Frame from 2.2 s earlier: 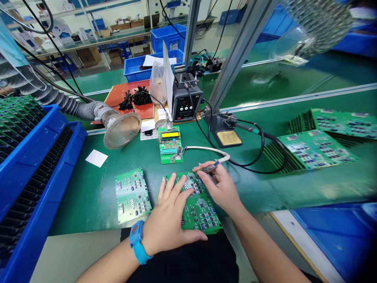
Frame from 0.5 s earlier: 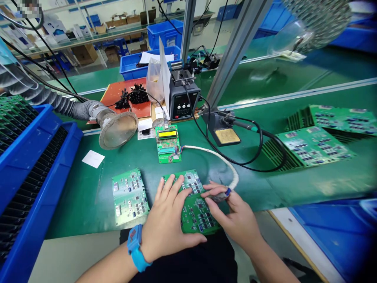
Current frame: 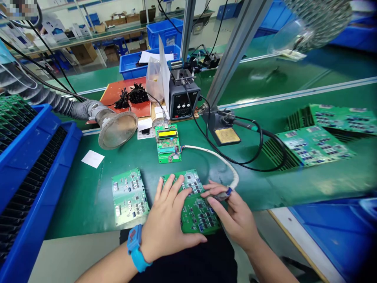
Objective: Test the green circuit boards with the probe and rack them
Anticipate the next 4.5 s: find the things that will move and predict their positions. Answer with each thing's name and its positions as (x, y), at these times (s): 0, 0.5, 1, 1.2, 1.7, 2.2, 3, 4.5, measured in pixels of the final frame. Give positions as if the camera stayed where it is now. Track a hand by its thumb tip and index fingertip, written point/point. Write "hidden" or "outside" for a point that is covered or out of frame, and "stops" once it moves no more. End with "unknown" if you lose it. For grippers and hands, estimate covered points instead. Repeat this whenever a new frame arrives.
test probe with white cable: (221, 196) (222, 196) (222, 196) (222, 196) (223, 197) (222, 175) (205, 171) (203, 169)
green circuit board: (190, 203) (190, 203) (190, 203) (190, 203) (190, 203) (161, 198) (128, 197) (128, 197)
right hand: (209, 197)/(206, 196) (209, 197)/(206, 196) (209, 196)/(207, 195) (209, 196)/(207, 195) (209, 196)/(208, 195) (212, 176)/(214, 171) (195, 174)/(196, 169) (193, 171)/(194, 169)

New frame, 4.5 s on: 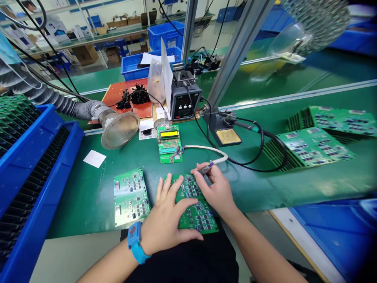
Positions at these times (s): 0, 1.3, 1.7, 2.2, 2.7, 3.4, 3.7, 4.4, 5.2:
test probe with white cable: (205, 169) (207, 170) (207, 170) (207, 170) (207, 170) (223, 195) (222, 197) (220, 201) (221, 201)
left hand: (201, 238)/(197, 202) (203, 244)/(194, 207) (202, 243)/(193, 195) (201, 243)/(194, 195) (202, 243)/(194, 195) (200, 242)/(195, 196) (200, 241)/(194, 196) (200, 242)/(195, 196) (205, 255)/(190, 186)
right hand: (195, 171)/(196, 169) (197, 172)/(198, 169) (198, 173)/(198, 169) (197, 172)/(198, 170) (198, 173)/(199, 170) (212, 196)/(210, 192) (210, 200)/(207, 194) (207, 201)/(206, 200) (208, 202)/(207, 201)

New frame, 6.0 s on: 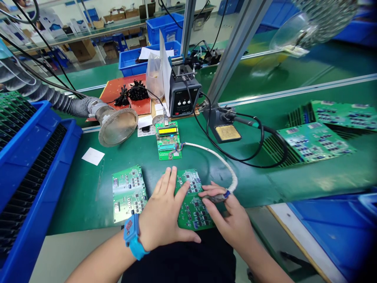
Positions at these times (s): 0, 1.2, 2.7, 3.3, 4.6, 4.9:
test probe with white cable: (219, 197) (214, 170) (205, 167) (205, 167) (211, 169) (221, 193)
green circuit board: (188, 200) (144, 195) (129, 195) stops
left hand: (200, 246)/(189, 182) (152, 228)/(151, 170) (198, 232)/(190, 187) (195, 231)/(199, 224) stops
right hand: (206, 199)/(206, 197) (203, 172)/(205, 168) (195, 170)/(197, 167) (195, 170)/(197, 168) (200, 172)/(201, 168) (208, 194)/(205, 191)

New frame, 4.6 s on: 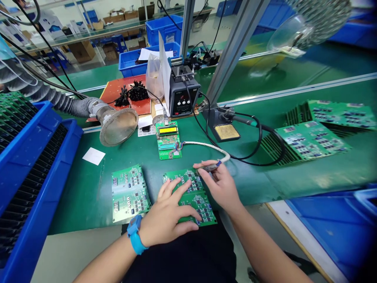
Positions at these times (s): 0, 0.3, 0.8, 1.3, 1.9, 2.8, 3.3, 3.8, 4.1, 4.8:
test probe with white cable: (211, 167) (221, 191) (223, 193) (219, 196) (220, 195) (220, 195) (220, 195) (220, 194) (220, 194) (206, 165)
green circuit board: (188, 198) (188, 198) (188, 198) (188, 198) (188, 198) (188, 198) (188, 198) (188, 198) (188, 198) (130, 193)
left hand: (196, 228)/(199, 220) (195, 227)/(198, 219) (195, 227)/(198, 219) (196, 229)/(198, 219) (203, 243)/(193, 187) (205, 241)/(191, 181) (204, 242)/(191, 180) (204, 243)/(191, 180) (204, 242)/(191, 180) (163, 221)/(156, 178)
right hand: (201, 170)/(202, 166) (209, 193)/(206, 189) (210, 196)/(208, 192) (207, 196)/(206, 195) (208, 198)/(206, 195) (208, 197)/(207, 195) (208, 197)/(207, 195) (208, 197)/(207, 195) (209, 196)/(207, 194) (197, 168)/(197, 164)

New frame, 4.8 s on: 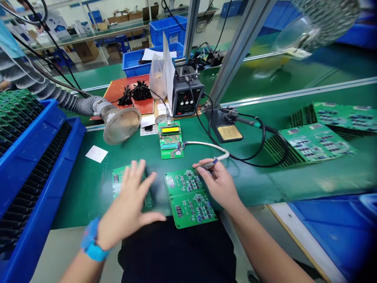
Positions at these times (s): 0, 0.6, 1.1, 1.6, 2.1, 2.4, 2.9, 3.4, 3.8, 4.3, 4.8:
test probe with white cable: (208, 165) (203, 164) (204, 165) (204, 165) (204, 165) (204, 165) (205, 165) (219, 189) stops
left hand: (164, 219)/(158, 176) (202, 228)/(193, 185) (202, 228)/(192, 185) (202, 224)/(202, 218) (202, 230)/(200, 210) (201, 230)/(199, 208) (202, 229)/(200, 208) (201, 227)/(199, 209) (201, 227)/(200, 208) (199, 228)/(195, 190) (207, 236)/(191, 179)
right hand: (199, 167)/(199, 164) (194, 167)/(195, 166) (195, 168)/(196, 166) (195, 168)/(195, 166) (195, 168)/(196, 166) (195, 168)/(196, 166) (196, 167)/(197, 166) (209, 193)/(207, 189) stops

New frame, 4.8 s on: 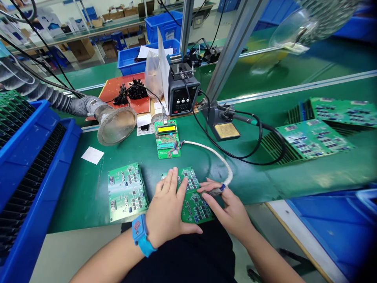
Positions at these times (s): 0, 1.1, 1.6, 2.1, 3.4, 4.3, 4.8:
test probe with white cable: (216, 191) (216, 191) (220, 190) (204, 165) (198, 165) stops
green circuit board: (187, 197) (187, 197) (185, 198) (128, 192) stops
left hand: (203, 236)/(187, 179) (201, 236)/(186, 179) (196, 238)/(184, 179) (147, 220)/(141, 175) (203, 231)/(185, 183) (196, 228)/(193, 209) (196, 228)/(189, 189)
right hand: (204, 193)/(201, 190) (205, 193)/(201, 191) (207, 190)/(204, 187) (195, 168)/(194, 165) (190, 168)/(190, 167) stops

